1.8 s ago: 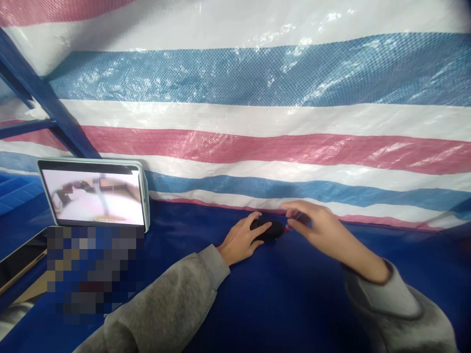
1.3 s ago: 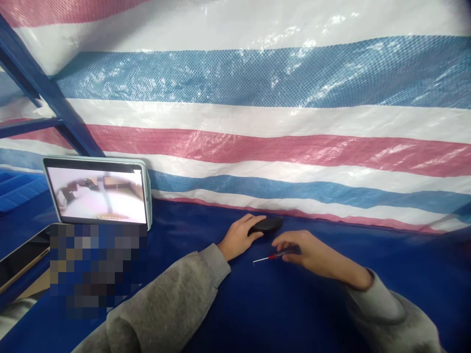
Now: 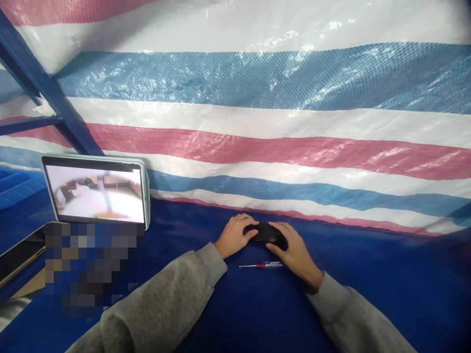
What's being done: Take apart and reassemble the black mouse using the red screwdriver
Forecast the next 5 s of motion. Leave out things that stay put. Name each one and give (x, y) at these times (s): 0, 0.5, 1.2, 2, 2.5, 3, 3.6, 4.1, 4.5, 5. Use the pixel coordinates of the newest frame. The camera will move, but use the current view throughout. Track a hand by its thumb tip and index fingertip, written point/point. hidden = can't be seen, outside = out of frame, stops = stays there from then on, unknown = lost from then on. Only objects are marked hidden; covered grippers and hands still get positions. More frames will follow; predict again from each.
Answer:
black mouse top shell: (266, 233) (267, 233) (268, 234) (267, 221) (266, 220) (271, 219) stops
green and brown circuit board: hidden hidden hidden (260, 241) (264, 242) (269, 231) (269, 226) stops
left hand: (257, 229)/(260, 224) (256, 228)/(261, 230) (262, 249)/(264, 220) (252, 223)/(255, 209) (257, 243)/(261, 238) (265, 235)/(269, 228) (266, 234)/(268, 215) (264, 232)/(266, 219) stops
right hand: (267, 242)/(268, 223) (267, 242)/(268, 224) (267, 242)/(268, 225) (280, 227)/(278, 216) (281, 226)/(276, 219) (277, 234)/(276, 219) (275, 233)/(277, 219) (274, 233)/(276, 220) (278, 232)/(275, 228) (279, 230)/(278, 241)

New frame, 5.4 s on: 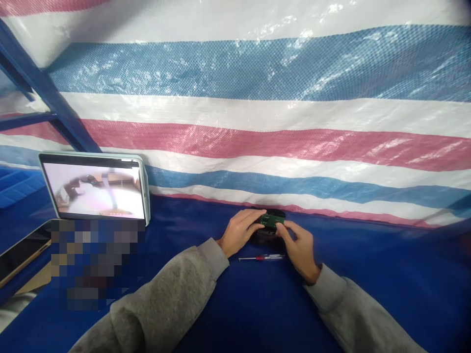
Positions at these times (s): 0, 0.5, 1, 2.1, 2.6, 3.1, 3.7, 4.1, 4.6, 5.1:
black mouse top shell: (272, 213) (272, 213) (272, 213) (272, 213) (272, 213) (272, 213) (268, 219) (269, 214) (266, 222) (266, 227)
green and brown circuit board: (270, 221) (270, 219) (270, 220) (269, 226) (265, 231) (265, 234) (264, 235) (264, 235) hidden hidden
left hand: (264, 225)/(268, 213) (265, 225)/(266, 210) (263, 225)/(266, 209) (264, 230)/(268, 221) (260, 231)/(262, 230) (260, 234)/(261, 234) (261, 234)/(262, 234) (260, 228)/(263, 216) (267, 235)/(265, 210) (266, 237)/(263, 213)
right hand: (279, 225)/(278, 234) (277, 227)/(279, 212) (274, 227)/(277, 214) (277, 227)/(277, 240) (289, 222)/(281, 229) (287, 224)/(280, 230) (277, 227)/(273, 218) (279, 223)/(278, 217) (284, 220)/(279, 216) (271, 236)/(270, 218)

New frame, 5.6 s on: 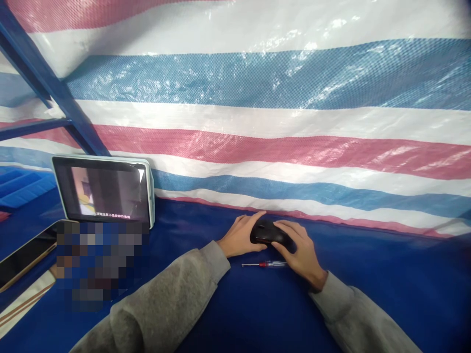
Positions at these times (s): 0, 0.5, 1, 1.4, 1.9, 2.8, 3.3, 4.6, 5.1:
red screwdriver with clear handle: (265, 265) (265, 265) (265, 265) (265, 265) (265, 265) (265, 265) (282, 233) (279, 219) (277, 219)
left hand: (265, 250)/(266, 211) (263, 248)/(265, 212) (264, 248)/(266, 215) (263, 247)/(267, 216) (267, 241)/(264, 213) (266, 234)/(271, 223) (258, 222)/(265, 221) (261, 225)/(259, 226) (261, 225)/(258, 225)
right hand: (275, 240)/(275, 224) (272, 241)/(271, 226) (273, 241)/(268, 226) (272, 241)/(267, 226) (276, 240)/(272, 221) (283, 265)/(281, 256) (288, 228)/(287, 230) (292, 216)/(292, 218) (291, 216)/(290, 219)

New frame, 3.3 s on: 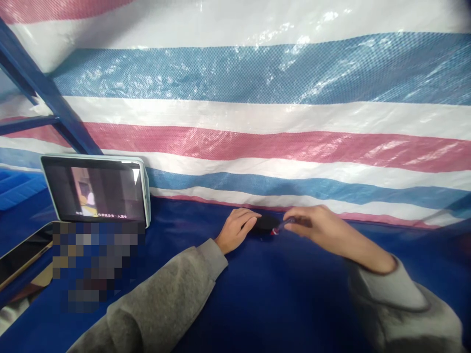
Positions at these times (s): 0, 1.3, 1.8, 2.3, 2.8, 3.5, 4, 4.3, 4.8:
red screwdriver with clear handle: (278, 228) (275, 215) (273, 215) (276, 211) (288, 210) (287, 210) (288, 211) stops
left hand: (255, 219)/(262, 218) (258, 222)/(256, 222) (258, 221)/(255, 222) (261, 226)/(258, 215) (264, 236)/(271, 226) stops
right hand: (284, 223)/(283, 226) (287, 211)/(287, 213) (287, 211)/(286, 214) (287, 203)/(288, 204) (293, 197)/(293, 199) (289, 199)/(291, 201) (288, 201)/(288, 199) stops

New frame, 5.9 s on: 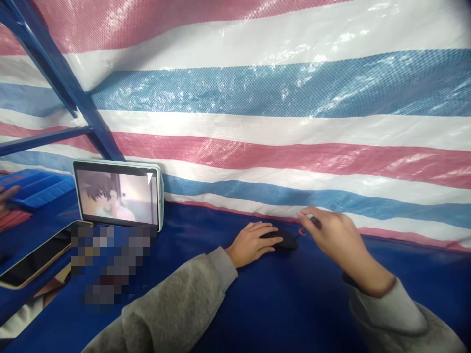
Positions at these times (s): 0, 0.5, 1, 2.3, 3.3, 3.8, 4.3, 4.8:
right hand: (302, 214)/(302, 219) (314, 219)/(309, 223) (309, 217)/(307, 221) (305, 216)/(311, 222) (306, 214)/(306, 217) (304, 216)/(306, 221) (310, 217)/(305, 221) (301, 219)/(306, 225)

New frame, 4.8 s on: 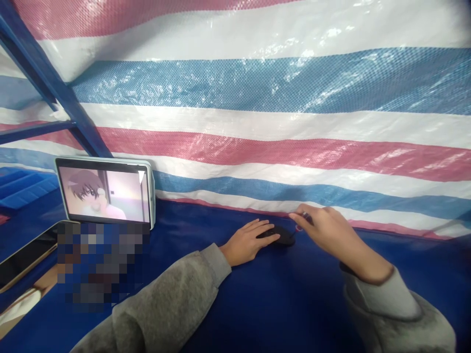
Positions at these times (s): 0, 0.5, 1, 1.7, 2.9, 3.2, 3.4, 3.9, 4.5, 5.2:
right hand: (291, 213)/(296, 219) (304, 218)/(298, 219) (294, 213)/(295, 215) (299, 213)/(293, 210) (294, 211)/(295, 208) (300, 218)/(296, 203) (299, 217)/(294, 202) (290, 214)/(291, 213) (296, 209)/(293, 208) (293, 210)/(293, 208)

